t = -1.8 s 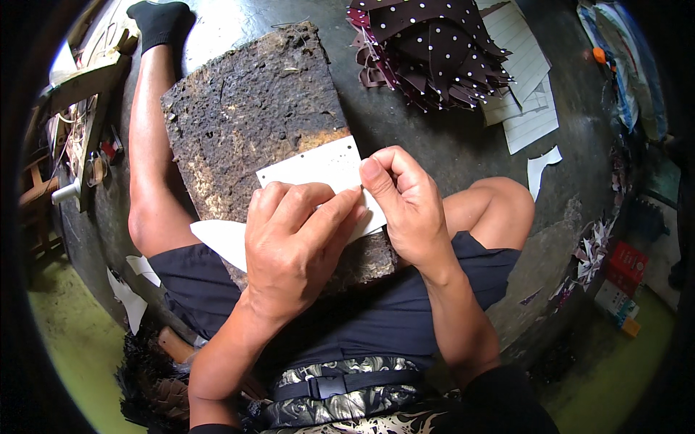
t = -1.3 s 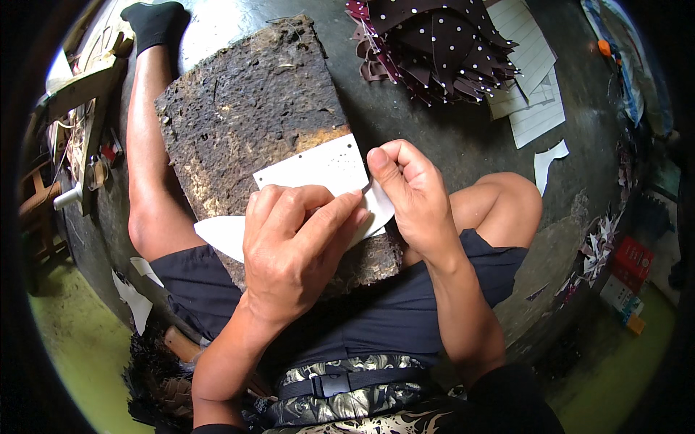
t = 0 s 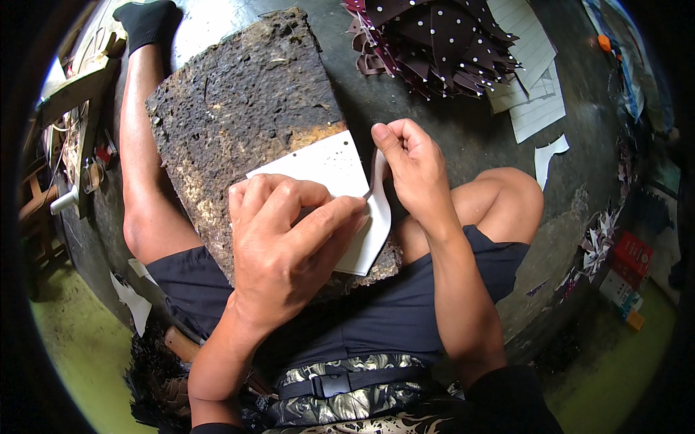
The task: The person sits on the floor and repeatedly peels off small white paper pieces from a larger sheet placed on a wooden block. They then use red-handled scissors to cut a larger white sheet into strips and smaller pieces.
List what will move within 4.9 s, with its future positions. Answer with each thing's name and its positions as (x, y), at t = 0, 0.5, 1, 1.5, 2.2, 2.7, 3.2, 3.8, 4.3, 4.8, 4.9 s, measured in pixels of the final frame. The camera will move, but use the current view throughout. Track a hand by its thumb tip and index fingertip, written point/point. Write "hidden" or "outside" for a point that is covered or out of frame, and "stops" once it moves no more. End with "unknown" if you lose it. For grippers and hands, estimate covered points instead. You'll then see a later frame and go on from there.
white-backed curved fabric piece with brown edge: (371, 230) (376, 227) (383, 225) stops
right hand: (377, 125)/(379, 144) (371, 177)/(426, 121) (374, 166)/(421, 110) (374, 179)/(412, 113) (376, 179)/(390, 143) (388, 182)/(400, 157) (371, 184)/(370, 184) (368, 183)/(366, 195) stops

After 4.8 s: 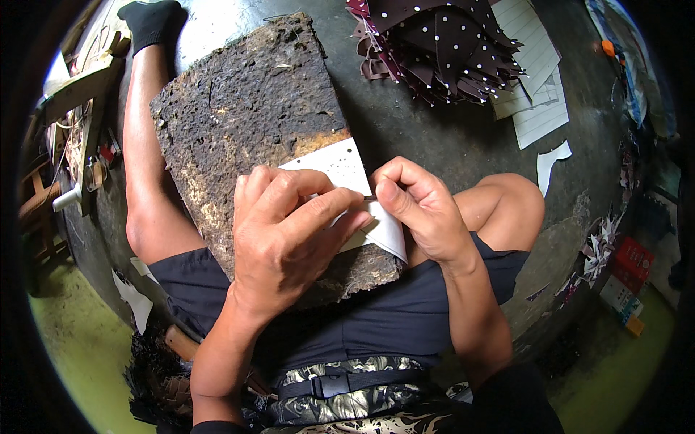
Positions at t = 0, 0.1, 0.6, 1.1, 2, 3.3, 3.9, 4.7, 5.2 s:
white-backed curved fabric piece with brown edge: (386, 231) (384, 233) (385, 232) (386, 230) (373, 228) (369, 255) (380, 231) stops
right hand: (378, 188)/(375, 199) (374, 190)/(371, 201) (373, 189)/(370, 200) (376, 185)/(370, 199) (365, 188)/(374, 190) (374, 223)/(376, 211) (374, 172)/(369, 173) (370, 168)/(376, 172) (368, 164)/(374, 173)

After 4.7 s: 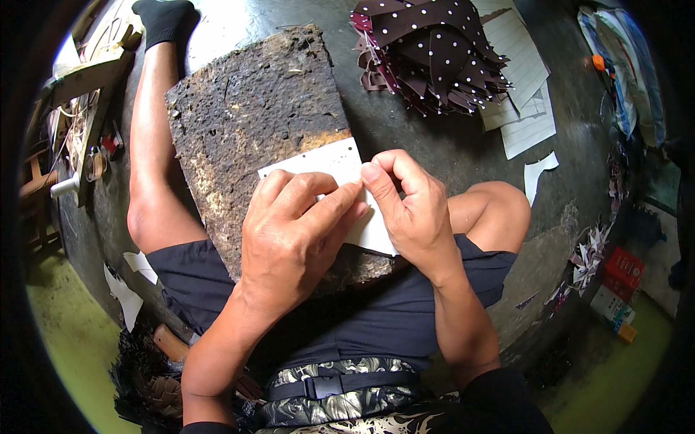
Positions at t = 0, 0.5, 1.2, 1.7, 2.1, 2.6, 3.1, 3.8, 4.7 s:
white-backed curved fabric piece with brown edge: (372, 226) (371, 225) (375, 211) (376, 201) (378, 196) (379, 194) (380, 194) (433, 163) hidden
left hand: (352, 211)/(354, 189) (348, 212)/(350, 192) (348, 214)/(350, 196) (348, 217)/(350, 199) (349, 221)/(353, 199) (347, 220)/(352, 200) (348, 221)/(353, 201) (360, 211)/(371, 193) (366, 216)/(378, 196)
right hand: (368, 167)/(373, 173) (366, 163)/(371, 173) (372, 154)/(378, 161) (375, 149)/(382, 154) (380, 143)/(387, 149) (384, 140)/(392, 146) (389, 136)/(398, 141) (467, 126)/(471, 136) (417, 120)/(425, 112)

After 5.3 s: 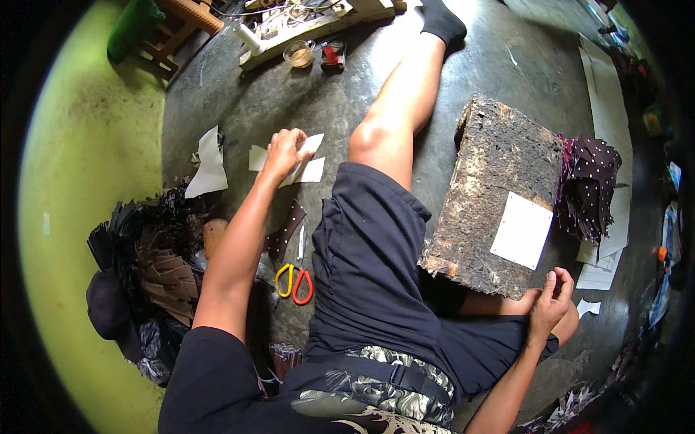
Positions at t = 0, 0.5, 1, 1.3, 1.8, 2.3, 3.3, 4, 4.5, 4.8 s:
white-backed curved fabric piece with brown edge: (285, 158) (299, 154) (500, 272) (506, 275) (511, 273) (511, 269) (515, 265) (521, 263) stops
left hand: (308, 151)/(301, 138) (314, 131)/(319, 127) (526, 248)/(533, 237) (520, 250)/(533, 241) (515, 253)/(532, 243) (516, 251)/(531, 239) stops
right hand: (554, 276)/(556, 272) (555, 270)/(559, 262) (531, 248)/(530, 244) (535, 246)/(534, 238) (540, 239)/(531, 241) (539, 237)/(528, 239) (542, 234)/(527, 239) (541, 234)/(527, 240) (539, 235)/(525, 242) (536, 237)/(525, 242)

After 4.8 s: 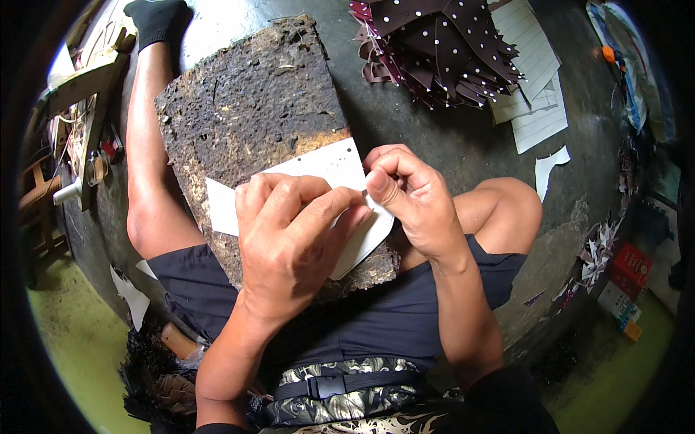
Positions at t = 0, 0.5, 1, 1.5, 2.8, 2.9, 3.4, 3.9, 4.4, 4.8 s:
white-backed curved fabric piece with brown edge: (364, 237) (367, 237) (373, 232) (376, 230) (395, 193) (396, 193) (395, 184) (399, 177) (398, 173) (402, 170)
left hand: (353, 214)/(349, 199) (352, 215)/(348, 198) (352, 216)/(349, 200) (349, 218)/(347, 202) (348, 226)/(350, 210) (348, 226)/(351, 209) (350, 222)/(353, 204) (350, 226)/(352, 206) (346, 227)/(348, 206) (352, 226)/(351, 208)
right hand: (367, 177)/(369, 183) (363, 180)/(371, 178) (366, 176)/(373, 172) (361, 183)/(374, 173) (369, 176)/(420, 111) (369, 175)/(417, 109) (410, 156)/(447, 115) (373, 184)/(427, 124) (377, 178)/(423, 127) (377, 176)/(421, 130)

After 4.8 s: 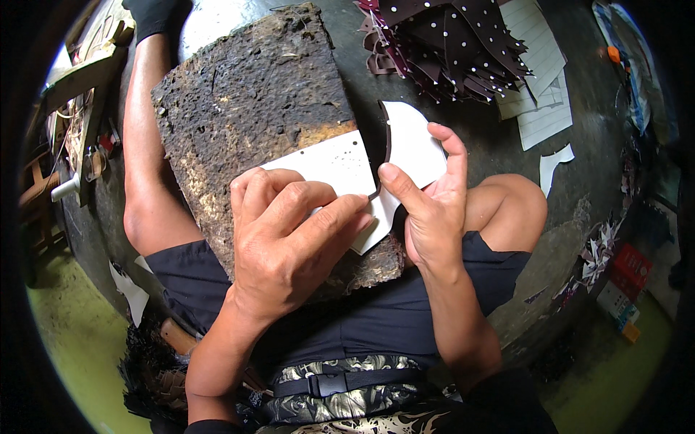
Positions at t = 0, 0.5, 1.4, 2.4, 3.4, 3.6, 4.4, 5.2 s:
white-backed curved fabric piece with brown edge: (408, 165) (411, 161) (417, 156) (466, 243) (421, 249) (420, 230) (403, 229) (302, 236)
left hand: (356, 222)/(356, 204) (355, 220)/(355, 205) (347, 226)/(364, 201) (378, 285)/(370, 268) (350, 284)/(352, 272) (348, 280)/(349, 272) (341, 276)/(343, 268) (243, 263)/(209, 200)
right hand: (382, 170)/(427, 124) (386, 162)/(427, 127) (399, 154)/(440, 126) (447, 256)/(543, 191) (399, 261)/(469, 203) (391, 265)/(455, 188) (377, 263)/(427, 187) (388, 289)/(407, 150)

